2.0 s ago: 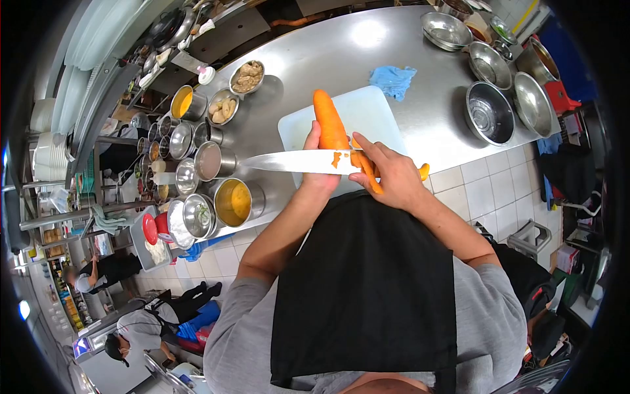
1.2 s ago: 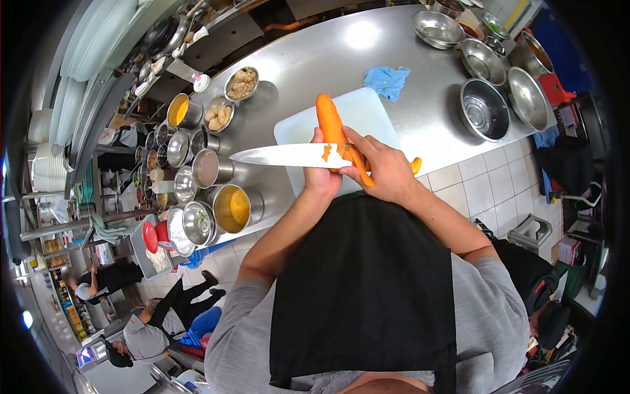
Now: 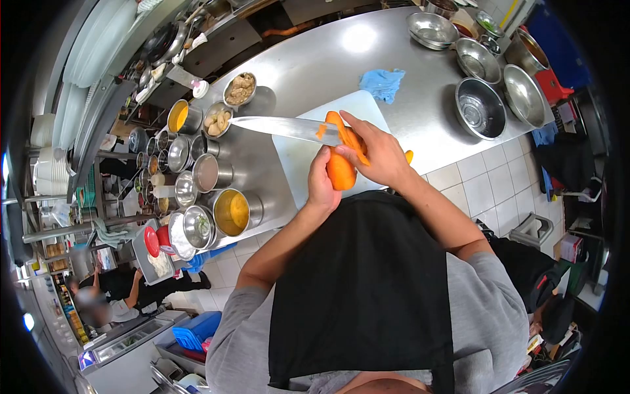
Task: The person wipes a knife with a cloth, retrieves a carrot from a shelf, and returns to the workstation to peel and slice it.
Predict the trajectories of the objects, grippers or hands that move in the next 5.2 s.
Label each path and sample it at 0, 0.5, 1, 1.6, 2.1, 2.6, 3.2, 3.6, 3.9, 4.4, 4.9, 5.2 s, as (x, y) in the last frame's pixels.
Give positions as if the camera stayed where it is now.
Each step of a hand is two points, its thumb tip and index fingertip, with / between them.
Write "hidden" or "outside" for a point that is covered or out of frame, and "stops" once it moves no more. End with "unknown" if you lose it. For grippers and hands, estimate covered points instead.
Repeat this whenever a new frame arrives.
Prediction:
large orange carrot: (339, 158) (325, 151) (304, 137) (307, 138) (321, 137) (328, 133) (327, 131) (335, 135) (340, 157) (318, 131) (324, 132) (333, 136)
chef's knife: (300, 129) (303, 115) (316, 169) (319, 167) (305, 171) (301, 165) (304, 162) (299, 148) (307, 112) (312, 167) (311, 163) (302, 155)
bunch of carrot peels: (354, 144) (359, 133) (369, 175) (370, 174) (357, 174) (356, 167) (360, 166) (353, 155) (358, 127) (364, 172) (364, 170) (357, 162)
left hand: (323, 150)/(337, 138) (308, 139)/(329, 133) (282, 127)/(303, 125) (287, 126)/(306, 124) (301, 127)/(320, 122) (307, 126)/(328, 123) (307, 125)/(327, 123) (317, 137)/(336, 131) (323, 140)/(343, 135) (296, 126)/(316, 124) (306, 129)/(325, 126) (315, 138)/(332, 132)
right hand: (340, 149)/(347, 112) (346, 137)/(348, 113) (358, 182)/(358, 144) (359, 182)/(360, 144) (343, 183)/(342, 141) (342, 177)/(343, 133) (346, 175)/(347, 132) (340, 164)/(344, 121) (346, 135)/(352, 102) (352, 181)/(356, 140) (350, 178)/(356, 137) (346, 171)/(348, 128)

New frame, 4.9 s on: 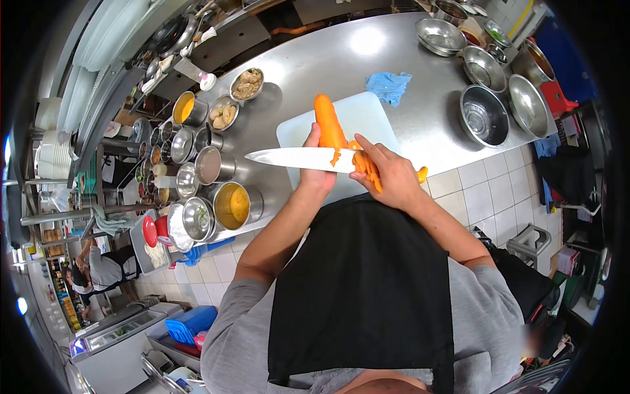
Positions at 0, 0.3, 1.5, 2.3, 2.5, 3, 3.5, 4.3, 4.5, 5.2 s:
large orange carrot: (330, 129) (339, 134) (328, 134) (317, 142) (304, 132) (322, 127) (335, 130) (345, 153) (346, 152) (326, 129)
chef's knife: (315, 159) (307, 150) (295, 142) (303, 121) (310, 160) (311, 158) (301, 147) (307, 116) (322, 93) (308, 145)
bunch of carrot peels: (367, 168) (361, 160) (353, 155) (359, 137) (363, 165) (364, 166) (355, 156) (361, 136) (361, 116) (358, 155)
left hand: (312, 125)/(331, 123) (320, 134)/(337, 130) (312, 142)/(328, 129) (294, 130)/(316, 122) (283, 125)/(304, 119) (303, 119)/(323, 120) (316, 124)/(335, 121) (326, 136)/(343, 130) (331, 138)/(349, 136) (306, 124)/(326, 120)
right hand: (353, 176)/(361, 136) (350, 169)/(354, 127) (338, 163)/(346, 120) (348, 141)/(349, 115) (352, 174)/(353, 139) (351, 174)/(355, 136) (341, 166)/(348, 123) (345, 141)/(356, 104) (351, 124)/(359, 96) (348, 164)/(355, 126)

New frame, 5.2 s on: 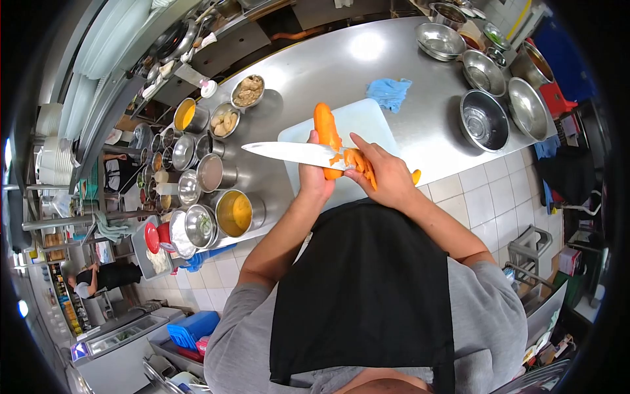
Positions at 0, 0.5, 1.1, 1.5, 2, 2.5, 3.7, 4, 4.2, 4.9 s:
large orange carrot: (328, 138) (345, 165) (307, 141) (314, 139) (326, 137) (318, 135) (345, 158) (322, 137) (323, 136) (328, 140)
chef's knife: (310, 155) (311, 109) (311, 172) (317, 169) (309, 167) (313, 168) (309, 130) (313, 170) (315, 168) (312, 157)
bunch of carrot peels: (359, 164) (354, 128) (362, 177) (366, 177) (360, 173) (362, 172) (357, 145) (361, 175) (362, 175) (362, 167)
left hand: (308, 134)/(327, 129) (324, 149)/(341, 143) (285, 131)/(305, 130) (291, 126)/(312, 128) (305, 126)/(324, 126) (295, 125)/(317, 125) (327, 141)/(341, 135) (302, 130)/(322, 130) (302, 131)/(321, 129) (308, 136)/(328, 130)
right hand: (349, 173)/(356, 135) (340, 133)/(346, 105) (350, 186)/(352, 149) (355, 184)/(359, 146) (347, 182)/(350, 141) (352, 182)/(355, 142) (345, 152)/(352, 115) (351, 184)/(354, 144) (354, 184)/(358, 144) (348, 175)/(354, 134)

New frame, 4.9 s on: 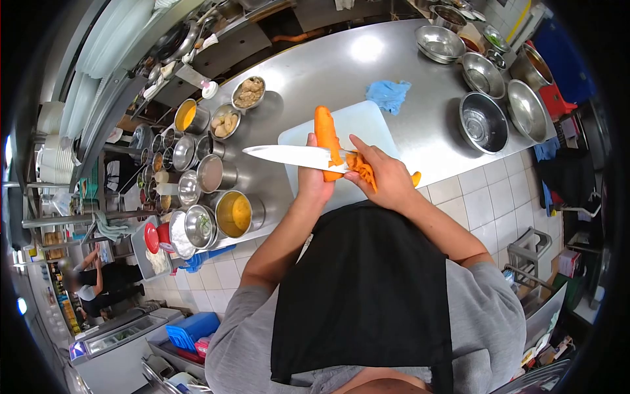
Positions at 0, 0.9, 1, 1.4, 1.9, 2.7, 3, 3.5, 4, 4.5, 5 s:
large orange carrot: (328, 141) (332, 153) (319, 142) (310, 137) (327, 136) (329, 137) (339, 142) (341, 148) (327, 139) (336, 143) (344, 150)
chef's knife: (312, 158) (313, 122) (313, 152) (318, 171) (314, 172) (310, 167) (308, 157) (309, 145) (311, 159) (307, 147) (307, 135)
bunch of carrot peels: (361, 168) (361, 139) (363, 161) (366, 179) (359, 179) (358, 171) (357, 164) (357, 157) (359, 167) (356, 159) (357, 151)
left hand: (308, 137)/(328, 132) (313, 141)/(333, 136) (299, 137)/(318, 130) (289, 127)/(310, 127) (308, 127)/(327, 131) (310, 131)/(328, 132) (320, 136)/(339, 134) (324, 141)/(340, 137) (307, 135)/(328, 132) (315, 139)/(333, 134) (328, 144)/(342, 136)
right hand: (348, 176)/(353, 136) (352, 144)/(357, 116) (353, 168)/(356, 135) (356, 186)/(360, 149) (348, 186)/(352, 146) (349, 182)/(354, 139) (346, 173)/(353, 130) (346, 167)/(355, 125) (350, 179)/(357, 138) (346, 169)/(354, 130) (345, 157)/(356, 116)

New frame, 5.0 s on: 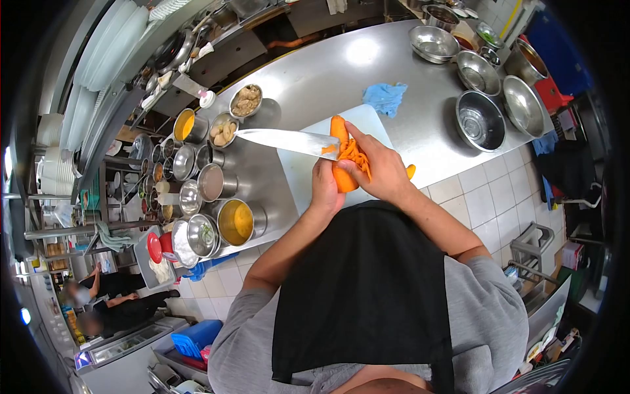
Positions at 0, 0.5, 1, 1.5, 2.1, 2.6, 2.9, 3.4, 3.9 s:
large orange carrot: (343, 156) (347, 169) (307, 147) (307, 142) (325, 142) (327, 141) (322, 140) (325, 140) (341, 156)
chef's knife: (305, 143) (301, 125) (309, 162) (317, 172) (309, 169) (308, 178) (309, 175) (307, 170) (312, 135)
bunch of carrot peels: (354, 157) (346, 139) (355, 166) (362, 179) (356, 175) (354, 181) (355, 178) (352, 173) (357, 150)
left hand: (326, 151)/(340, 142) (328, 156)/(344, 150) (286, 142)/(307, 137) (288, 133)/(307, 133) (306, 136)/(323, 137) (307, 135)/(327, 138) (302, 137)/(323, 136) (307, 138)/(328, 135) (327, 145)/(342, 139)
right hand: (343, 163)/(352, 122) (334, 146)/(341, 115) (346, 174)/(348, 144) (352, 186)/(355, 150) (346, 182)/(349, 143) (345, 190)/(347, 149) (347, 187)/(347, 144) (344, 183)/(347, 140) (348, 157)/(355, 121)

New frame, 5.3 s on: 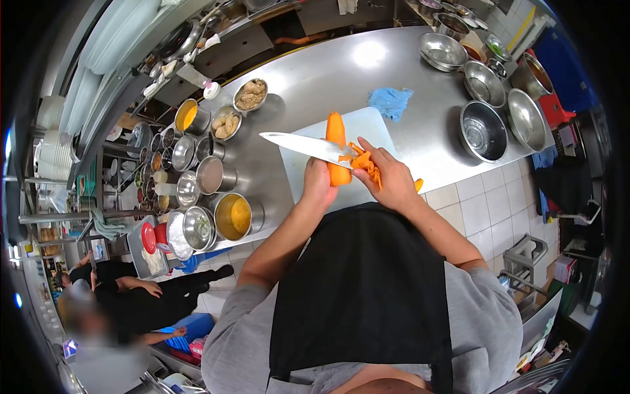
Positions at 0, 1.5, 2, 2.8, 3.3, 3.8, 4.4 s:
large orange carrot: (338, 148) (318, 140) (332, 143) (332, 140) (325, 136) (342, 144) (347, 166)
chef's knife: (320, 150) (329, 177) (319, 175) (320, 171) (319, 169) (314, 160) (321, 117)
bunch of carrot peels: (365, 164) (373, 187) (365, 183) (365, 178) (363, 176) (356, 169) (362, 134)
left hand: (319, 143)/(333, 141) (297, 129)/(320, 131) (314, 134)/(336, 137) (312, 133)/(333, 134) (306, 128)/(327, 129) (324, 138)/(343, 137) (332, 149)/(352, 151)
right hand: (355, 173)/(363, 139) (363, 195)/(369, 159) (356, 193)/(359, 154) (356, 188)/(361, 149) (356, 187)/(361, 149) (348, 179)/(355, 139) (355, 145)/(367, 110)

